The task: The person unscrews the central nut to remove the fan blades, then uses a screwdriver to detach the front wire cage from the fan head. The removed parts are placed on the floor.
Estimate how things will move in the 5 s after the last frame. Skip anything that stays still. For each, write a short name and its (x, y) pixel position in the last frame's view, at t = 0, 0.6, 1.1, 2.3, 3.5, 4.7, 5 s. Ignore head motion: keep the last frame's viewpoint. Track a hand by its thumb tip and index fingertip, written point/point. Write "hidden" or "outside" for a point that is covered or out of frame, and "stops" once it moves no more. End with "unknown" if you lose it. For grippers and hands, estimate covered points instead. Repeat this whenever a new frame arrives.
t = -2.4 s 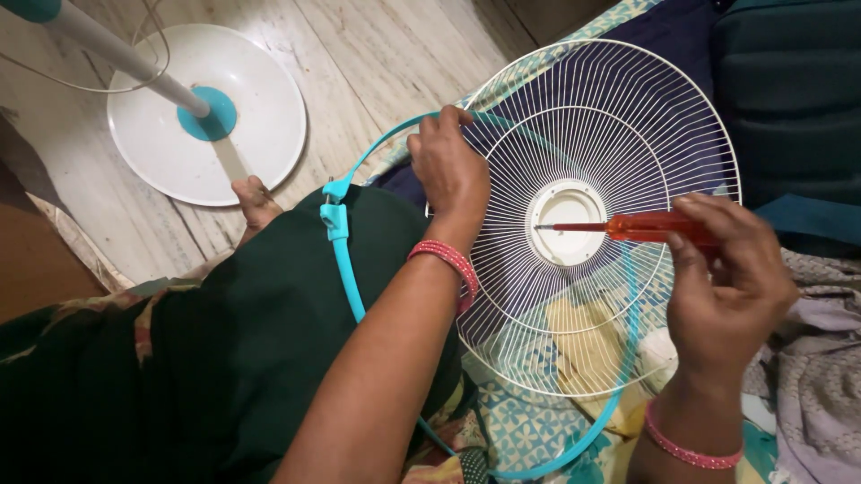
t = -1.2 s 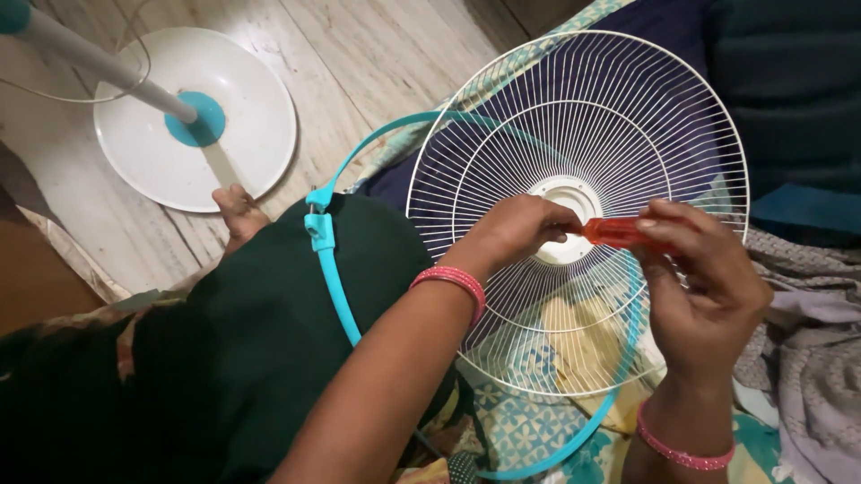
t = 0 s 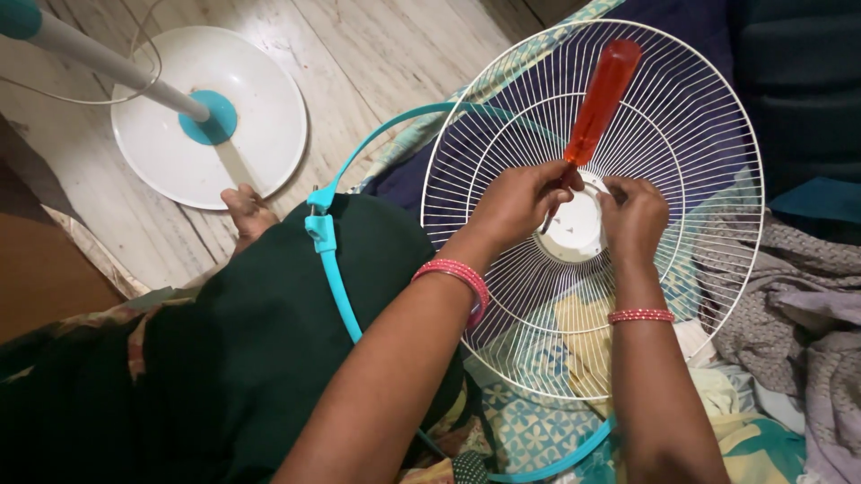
red-handled screwdriver: (592, 128) (603, 120) (610, 122) (591, 82) (565, 82) (604, 148) (671, 202)
left hand: (570, 199)/(577, 185) (564, 197)/(570, 187) (559, 191)/(564, 181) (544, 161)/(548, 161) (555, 156)/(568, 153) (583, 206)/(583, 174) (471, 141)/(464, 84)
right hand: (601, 196)/(609, 182) (600, 196)/(609, 184) (599, 194)/(607, 182) (575, 229)/(577, 211) (529, 247)/(524, 220) (588, 222)/(588, 196) (657, 255)/(661, 253)

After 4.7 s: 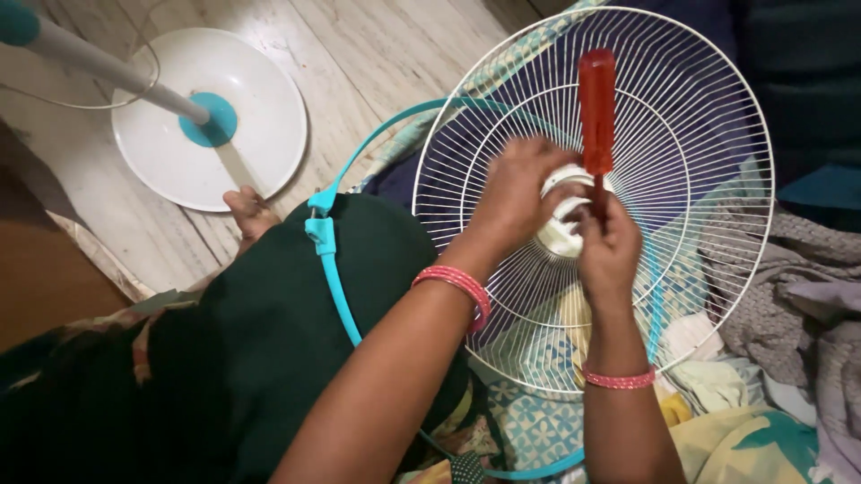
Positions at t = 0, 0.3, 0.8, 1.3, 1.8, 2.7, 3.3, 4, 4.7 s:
red-handled screwdriver: (597, 134) (669, 188) (777, 249) (770, 244) (764, 246) (753, 239) (747, 238) (753, 235) (755, 236)
left hand: (576, 194)/(575, 161) (461, 132)/(451, 73) (450, 135)/(446, 82) (442, 133)/(449, 81) (443, 133)/(452, 84) (448, 81)/(470, 93) (466, 72)/(477, 114) (460, 84)/(457, 111) (463, 81)/(462, 117)
right hand: (583, 210)/(582, 184) (655, 242)/(660, 239) (749, 296)/(756, 300) (721, 294)/(729, 293) (718, 294)/(726, 294) (714, 291)/(719, 288) (707, 287)/(716, 284) (715, 287)/(722, 283) (716, 287)/(721, 283)

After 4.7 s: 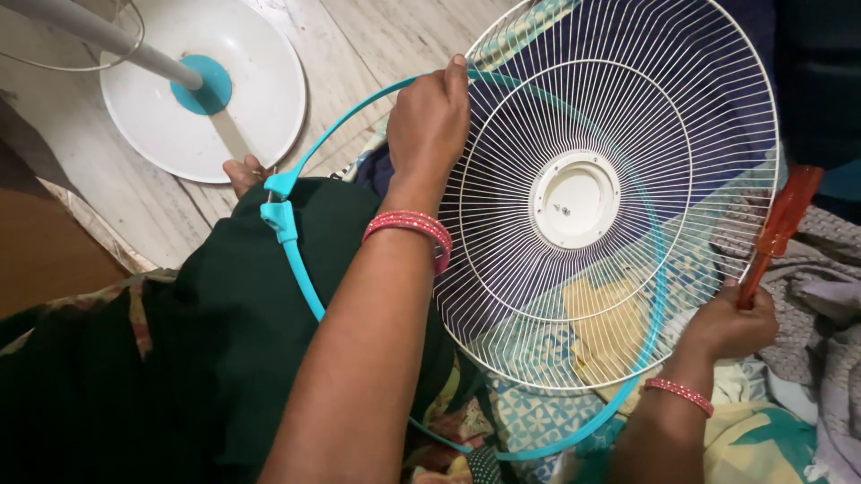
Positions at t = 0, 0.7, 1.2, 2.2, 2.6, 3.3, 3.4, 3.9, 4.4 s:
left hand: (458, 55)/(459, 95) (453, 62)/(447, 93) (453, 62)/(441, 92) (526, 201)/(556, 172) (527, 198)/(556, 170) (524, 226)/(559, 156) (524, 230)/(560, 155) (532, 235)/(558, 155) (532, 242)/(557, 155)

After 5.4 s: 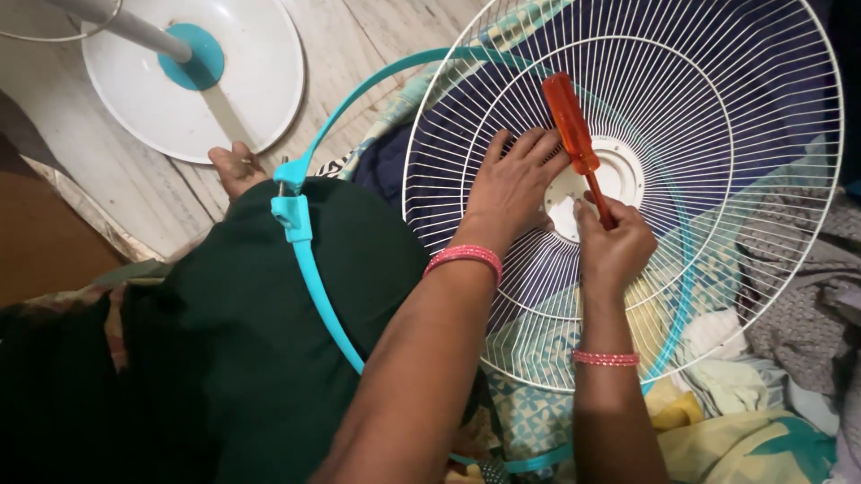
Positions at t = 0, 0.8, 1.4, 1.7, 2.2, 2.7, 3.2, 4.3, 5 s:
red-handled screwdriver: (579, 142) (579, 138) (565, 145) (554, 147) (557, 142) (638, 156) (627, 175) (598, 178) (598, 178)
left hand: (546, 232)/(574, 147) (545, 231)/(571, 148) (548, 215)/(558, 161) (558, 210)/(584, 142) (541, 199)/(555, 161) (523, 245)/(576, 141) (517, 243)/(575, 128) (514, 213)/(578, 123) (528, 207)/(577, 122)
right hand: (581, 208)/(595, 198) (576, 204)/(583, 200) (565, 216)/(572, 209) (557, 215)/(564, 208) (563, 212)/(563, 200) (627, 227)/(640, 219) (620, 229)/(634, 217) (558, 213)/(562, 198) (546, 209)/(551, 198)

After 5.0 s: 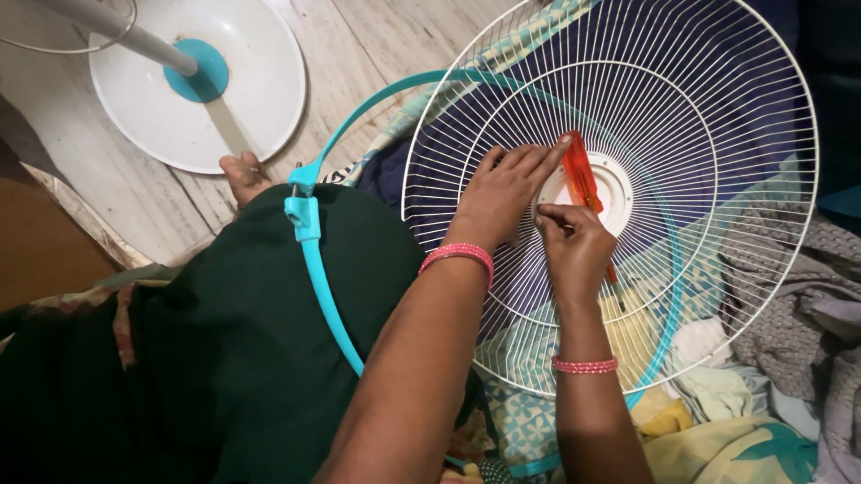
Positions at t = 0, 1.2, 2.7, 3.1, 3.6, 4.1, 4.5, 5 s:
red-handled screwdriver: (585, 190) (585, 190) (585, 190) (591, 188) (767, 212) (690, 243) (680, 243) (673, 241)
left hand: (521, 215)/(566, 135) (515, 199)/(553, 143) (509, 197)/(562, 159) stops
right hand: (539, 217)/(543, 206) (545, 214)/(547, 208) (546, 231)/(551, 216) (576, 208)/(606, 180) (704, 213)/(759, 195) (637, 237)/(678, 217) (625, 240)/(666, 217) (620, 237)/(659, 211)

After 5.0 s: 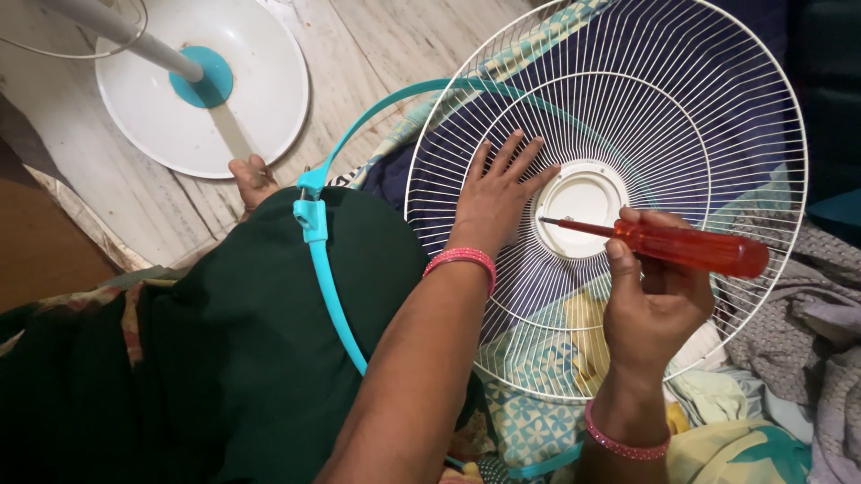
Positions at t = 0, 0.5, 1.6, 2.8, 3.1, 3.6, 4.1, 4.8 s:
red-handled screwdriver: (662, 243) (664, 247) (653, 267) (661, 254) (651, 254) (654, 261) (662, 271) (644, 256)
left hand: (499, 204)/(561, 165) (496, 212)/(561, 163) (497, 207)/(560, 164) (572, 236)/(602, 229) (577, 229)/(597, 231) (580, 243)/(602, 233) (578, 247)/(591, 235) (579, 234)/(600, 236)
right hand: (612, 240)/(649, 216) (615, 243)/(652, 218) (612, 257)/(648, 238) (608, 249)/(637, 219) (618, 270)/(685, 226) (666, 272)/(703, 240) (643, 262)/(707, 217) (651, 278)/(663, 232)

